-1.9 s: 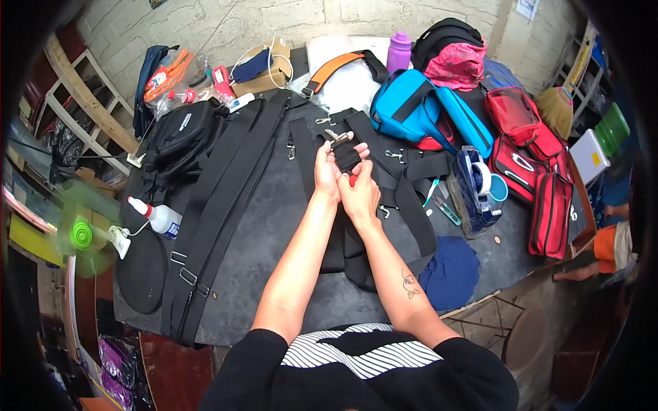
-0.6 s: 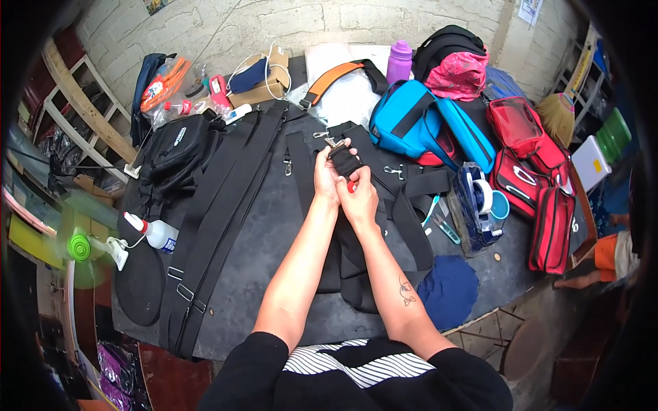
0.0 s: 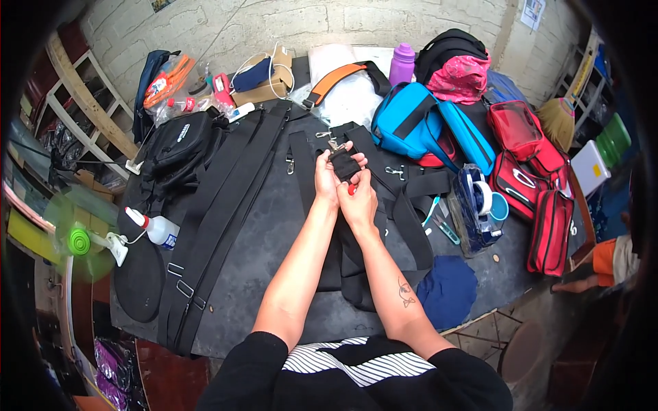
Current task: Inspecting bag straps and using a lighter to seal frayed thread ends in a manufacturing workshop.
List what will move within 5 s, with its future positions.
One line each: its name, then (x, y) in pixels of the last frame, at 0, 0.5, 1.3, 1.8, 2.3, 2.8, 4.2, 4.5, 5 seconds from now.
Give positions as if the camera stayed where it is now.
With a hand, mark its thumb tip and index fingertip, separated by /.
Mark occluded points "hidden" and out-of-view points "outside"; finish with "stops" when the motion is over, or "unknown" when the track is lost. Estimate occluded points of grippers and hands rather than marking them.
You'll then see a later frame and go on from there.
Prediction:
red lighter: (352, 189) (352, 181) (350, 174) (368, 171) (352, 170) (351, 170) (363, 175) stops
black webbing strap with metal hooks and slider: (353, 245) (353, 237) (351, 231) (352, 211) (344, 211) (344, 214) (348, 211) stops
left hand: (325, 150)/(350, 143) (327, 142)/(355, 139) (325, 136)/(351, 130) (337, 143)/(343, 139) (327, 132)/(347, 130) (331, 135)/(352, 128) (327, 133)/(353, 128) stops
right hand: (343, 183)/(356, 181) (341, 175)/(355, 174) (341, 169)/(355, 167) (352, 167)/(353, 155) (342, 168)/(357, 163) (342, 165)/(358, 161) (355, 170)/(369, 168) stops

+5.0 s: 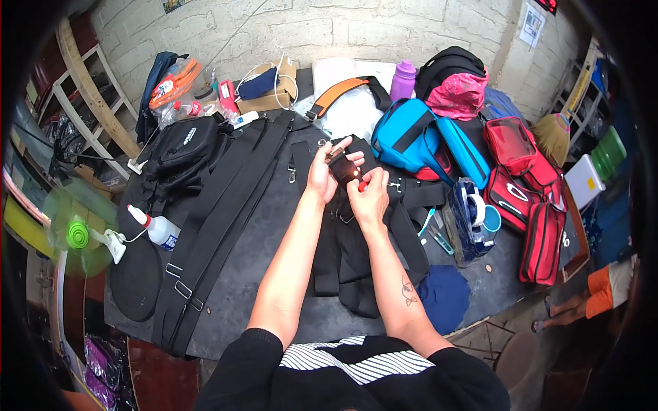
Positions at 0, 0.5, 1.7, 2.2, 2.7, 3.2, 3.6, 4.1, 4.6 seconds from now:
red lighter: (362, 186) (360, 184) (357, 186) (367, 185) (423, 186) (385, 176) (350, 169) (348, 194) (378, 143)
black webbing strap with metal hooks and slider: (344, 218) (345, 215) (341, 217) (330, 162) (336, 166) (319, 179) (331, 198) (331, 197) (352, 194)
left hand: (326, 142)/(350, 140) (329, 146)/(353, 142) (325, 137)/(347, 131) (241, 81)/(269, 72) (205, 114)/(230, 102) (238, 104)/(269, 91) (306, 177)/(327, 170) (332, 182)/(330, 169) (350, 182)/(358, 195)
right hand: (356, 181)/(369, 179) (354, 179)/(367, 178) (345, 183)/(366, 173) (356, 197)/(351, 188) (417, 204)/(410, 189) (331, 198)/(337, 181) (334, 188)/(336, 163) (343, 207)/(342, 186) (372, 148)/(381, 139)

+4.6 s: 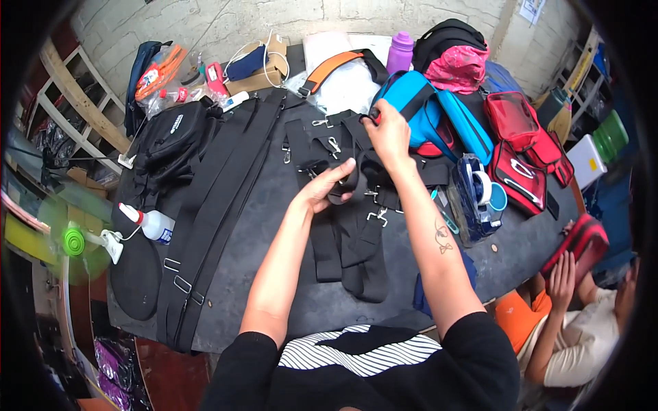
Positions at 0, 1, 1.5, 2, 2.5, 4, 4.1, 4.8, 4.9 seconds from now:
red lighter: (375, 117) (361, 158) (358, 164) (359, 158) hidden hidden hidden (356, 163) (355, 161)
black webbing strap with metal hooks and slider: (350, 173) (343, 170) (343, 158) (343, 162) (340, 165) (333, 158) (334, 158) (342, 147) (342, 145)
left hand: (347, 160)/(356, 174) (332, 121)/(343, 126) (332, 122)/(352, 124) (341, 125)/(350, 130) (344, 134)/(360, 146) (332, 138)/(356, 144) (332, 139)/(357, 144) (338, 126)/(358, 138) (337, 125)/(358, 136)
right hand: (369, 122)/(379, 113) (354, 161)/(366, 157) (353, 160)/(368, 149) (351, 158)/(362, 154) (363, 137)/(366, 125) (348, 163)/(361, 157) (348, 163)/(361, 157) (346, 160)/(363, 151) (345, 157)/(362, 148)

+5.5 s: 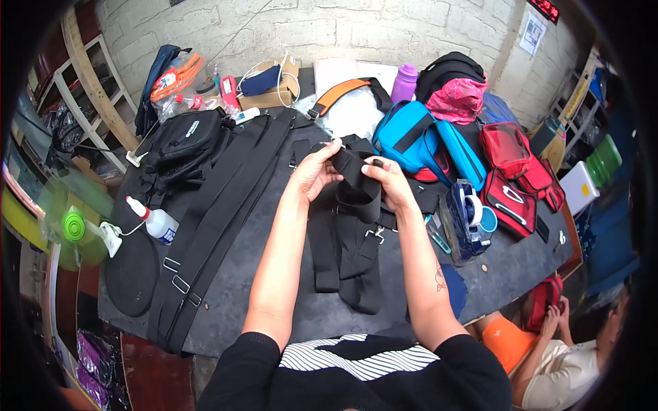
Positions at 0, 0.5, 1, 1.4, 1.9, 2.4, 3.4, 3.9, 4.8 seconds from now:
red lighter: (377, 164) (354, 179) (353, 192) (362, 188) (359, 176) (362, 183) (360, 182) (360, 188) (356, 189)
black webbing strap with metal hooks and slider: (356, 183) (349, 168) (354, 165) (350, 164) (353, 162) (354, 165) stops
left hand: (337, 142)/(344, 150) (333, 147)/(336, 157) (327, 146)/(335, 153) (328, 143)/(335, 148) (340, 149)/(348, 157) (335, 152)/(344, 152) (336, 150)/(336, 158) (340, 150)/(351, 163) (335, 151)/(344, 165)
right hand: (364, 169)/(359, 168) (345, 175)/(358, 168) (349, 190)/(349, 166) (351, 184)/(365, 164) (352, 174)/(373, 156) (350, 174)/(370, 167) (355, 176)/(372, 168) (350, 181)/(366, 173) (345, 183)/(362, 173)

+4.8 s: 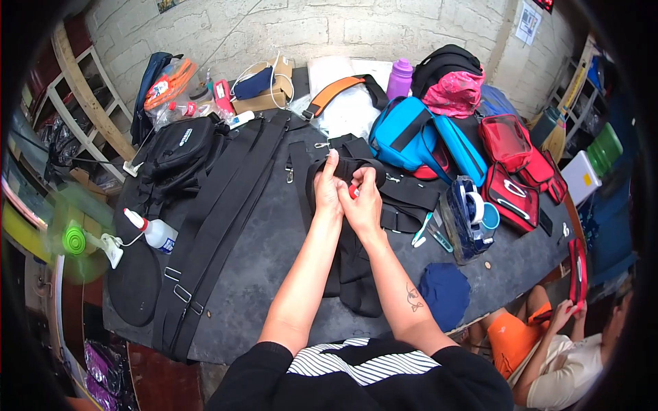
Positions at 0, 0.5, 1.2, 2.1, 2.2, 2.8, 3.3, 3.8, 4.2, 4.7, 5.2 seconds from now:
red lighter: (354, 191) (357, 177) (345, 196) (357, 192) (357, 192) (354, 190) (366, 190) (389, 184) (376, 197) (398, 196) (403, 198)
black webbing strap with metal hooks and slider: (350, 171) (350, 162) (341, 173) (351, 166) (351, 166) (348, 164) (353, 168) (349, 187) (350, 198) (356, 192) (346, 188)
left hand: (331, 153)/(340, 168) (332, 148)/(340, 151) (317, 160)/(318, 146) (323, 142)/(339, 150) (327, 141)/(343, 150) (325, 143)/(346, 148) (339, 146)/(342, 149) (318, 158)/(336, 141) (325, 157)/(345, 149) (291, 161)/(300, 151) (241, 159)/(263, 152)
right hand: (342, 185)/(359, 174) (348, 172)/(366, 163) (335, 192)/(349, 182) (343, 183)/(353, 181) (344, 185)/(354, 181) (345, 185)/(358, 177) (352, 180)/(370, 176) (364, 182)/(392, 164) (348, 210)/(363, 174) (374, 213)/(375, 176) (377, 216)/(385, 180)

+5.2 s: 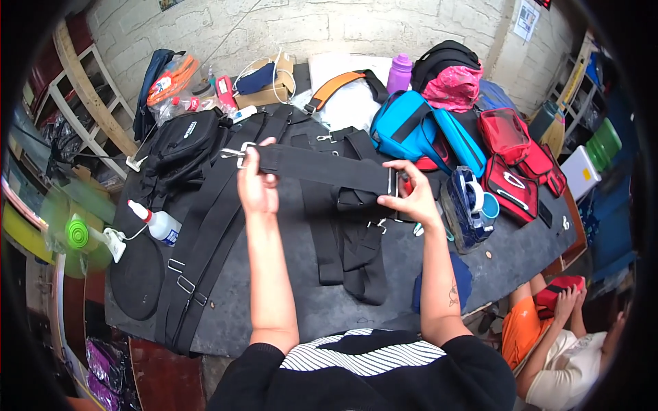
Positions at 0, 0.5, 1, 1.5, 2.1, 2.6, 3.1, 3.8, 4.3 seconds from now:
red lighter: (405, 185) (421, 180) (418, 163) (385, 160) (364, 169) (356, 179) (348, 190) (458, 123) hidden
black webbing strap with metal hooks and slider: (350, 175) (341, 171) (325, 171) (308, 196) (298, 232) (319, 232) (278, 227) (333, 233) (342, 226)
left hand: (248, 147)/(269, 141) (195, 156)/(216, 142) (140, 191)/(156, 169) (103, 317)/(101, 296) (109, 349)/(107, 334) (137, 338)/(136, 332) (128, 350)/(127, 341) (116, 370)/(116, 366) (122, 367)/(122, 364)
right hand: (380, 202)/(388, 168) (400, 197)/(402, 162) (412, 176)/(409, 145) (379, 171)/(378, 155) (370, 174)/(363, 165) (416, 130)/(419, 120) (350, 195)/(348, 185) (470, 162)/(439, 127) (468, 114)/(448, 110)

